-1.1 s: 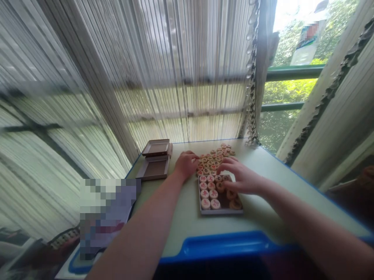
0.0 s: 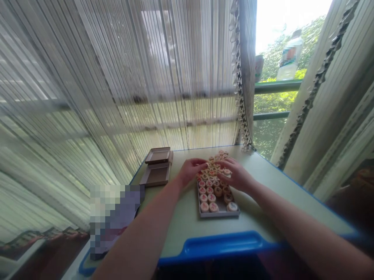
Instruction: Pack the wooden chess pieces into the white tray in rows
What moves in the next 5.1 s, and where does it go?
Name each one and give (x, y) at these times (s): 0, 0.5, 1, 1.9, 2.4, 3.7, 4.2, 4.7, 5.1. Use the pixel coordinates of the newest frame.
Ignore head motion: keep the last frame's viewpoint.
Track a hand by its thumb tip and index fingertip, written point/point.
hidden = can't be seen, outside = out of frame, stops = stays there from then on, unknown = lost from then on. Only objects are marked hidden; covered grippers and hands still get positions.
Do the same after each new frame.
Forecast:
round wooden chess piece with dark character: hidden (214, 164) (228, 171) (221, 198) stops
left hand: (208, 165)/(208, 162) (217, 171)/(216, 162) (203, 162)/(203, 161) (197, 170)/(197, 177) (201, 169)/(199, 175) (199, 167)/(196, 166) (186, 173)/(189, 164) (188, 174)/(194, 167) (189, 169)/(194, 164)
right hand: (218, 174)/(214, 164) (217, 173)/(214, 167) (225, 178)/(227, 175) (222, 204)/(224, 202) (224, 204)/(222, 203) (228, 202)/(224, 205) (231, 190)/(225, 188) (229, 189)/(225, 187) (224, 177)/(220, 173)

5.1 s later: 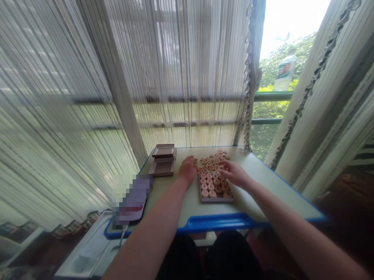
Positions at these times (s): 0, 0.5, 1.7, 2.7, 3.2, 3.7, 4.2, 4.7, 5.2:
round wooden chess piece with dark character: hidden hidden (206, 154) (205, 153) (207, 154) (204, 155) (209, 158) (218, 183) (217, 184)
left hand: (192, 162)/(195, 159) (195, 160)/(198, 158) (208, 155)/(205, 153) (205, 152)/(206, 155) (206, 152)/(206, 156) (205, 153)/(206, 157) (196, 144)/(196, 151) (188, 162)/(189, 166) (190, 163)/(190, 166)
right hand: (222, 170)/(218, 167) (208, 162)/(205, 161) (207, 154)/(206, 151) (206, 157)/(203, 152) (206, 157)/(204, 152) (207, 159)/(203, 154) (207, 160)/(207, 159) (218, 186)/(218, 183) (218, 187)/(217, 184)

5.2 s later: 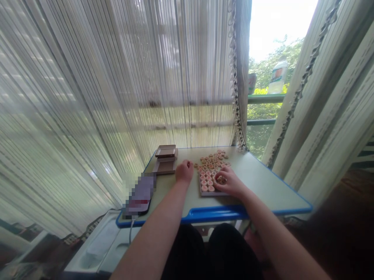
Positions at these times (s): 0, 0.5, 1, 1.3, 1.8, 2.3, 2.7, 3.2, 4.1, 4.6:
left hand: (191, 162)/(191, 165) (191, 161)/(191, 165) (190, 161)/(191, 165) (190, 162)/(191, 165) (192, 169)/(197, 166) (193, 169)/(197, 166) (194, 160)/(198, 160) (200, 157)/(204, 157) (206, 162)/(204, 159) (201, 160)/(201, 159)
right hand: (216, 184)/(215, 180) (217, 185)/(215, 181) (217, 185)/(215, 181) (216, 185)/(217, 182) (217, 184)/(217, 182) (219, 182)/(216, 181) (211, 164)/(207, 163) (211, 160)/(210, 160) (209, 158)/(209, 160) (209, 156)/(209, 160)

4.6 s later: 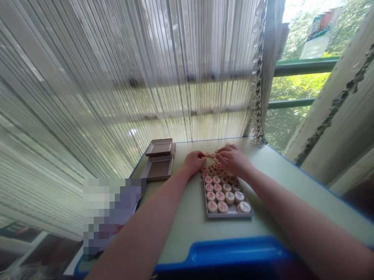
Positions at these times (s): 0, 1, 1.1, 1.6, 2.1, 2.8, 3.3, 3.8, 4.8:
round wooden chess piece with dark character: (206, 156) (214, 153) (215, 152) (217, 152) (213, 154) (217, 155) (216, 154) (232, 195) (235, 209)
left hand: (205, 158)/(205, 158) (212, 155)/(212, 151) (214, 155)/(215, 150) (216, 158)/(220, 150) (215, 157)/(212, 153) (217, 159)/(217, 154) (216, 157)/(216, 152) (229, 198)/(228, 194) (241, 226)/(240, 220)
right hand: (216, 156)/(216, 159) (219, 154)/(216, 155) (217, 154)/(214, 156) (221, 149)/(218, 154) (216, 154)/(215, 151) (220, 156)/(217, 153) (220, 159)/(219, 157) (239, 208)/(238, 200) (239, 216)/(236, 206)

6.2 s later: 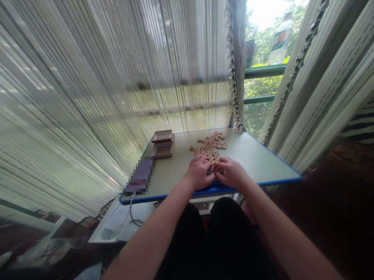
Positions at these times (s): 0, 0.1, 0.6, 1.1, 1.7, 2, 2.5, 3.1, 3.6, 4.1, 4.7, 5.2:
left hand: (215, 174)/(213, 168) (215, 175)/(214, 167) (205, 168)/(207, 167) (195, 160)/(199, 161) (192, 139)/(194, 137) (194, 143)/(196, 142) (198, 143)/(201, 143) (200, 140)/(201, 145) (199, 140)/(199, 144) stops
right hand: (216, 173)/(214, 171) (216, 173)/(214, 172) (221, 166)/(217, 165) (219, 164)/(217, 161) (205, 143)/(203, 143) (207, 142)/(206, 143) (208, 143)/(206, 142) (208, 143)/(208, 145) (209, 145)/(210, 145) (212, 143)/(209, 143) (212, 144)/(212, 144) (211, 146)/(213, 145)

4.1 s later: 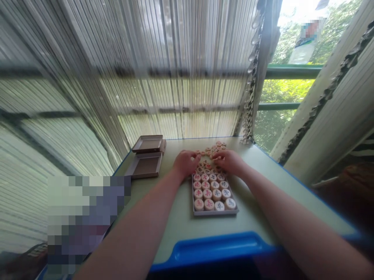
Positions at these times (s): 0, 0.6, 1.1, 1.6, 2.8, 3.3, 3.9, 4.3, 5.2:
round wooden chess piece: (214, 159) (216, 160) (216, 160) (211, 153) (212, 150) (227, 195) (226, 205) (225, 205) (226, 209)
left hand: (199, 156)/(197, 160) (198, 157)/(197, 159) (197, 156)/(196, 158) (202, 155)/(201, 147) (214, 156)/(215, 150) (230, 206)/(229, 193) (226, 213)/(224, 199) (220, 218)/(224, 209) (218, 218)/(222, 207)
right hand: (217, 160)/(212, 159) (216, 161)/(216, 161) (215, 163)/(217, 162) (213, 155)/(211, 151) (215, 154)/(211, 150) (234, 211)/(226, 190) (232, 213)/(223, 198) (227, 210)/(220, 199) (231, 211)/(224, 205)

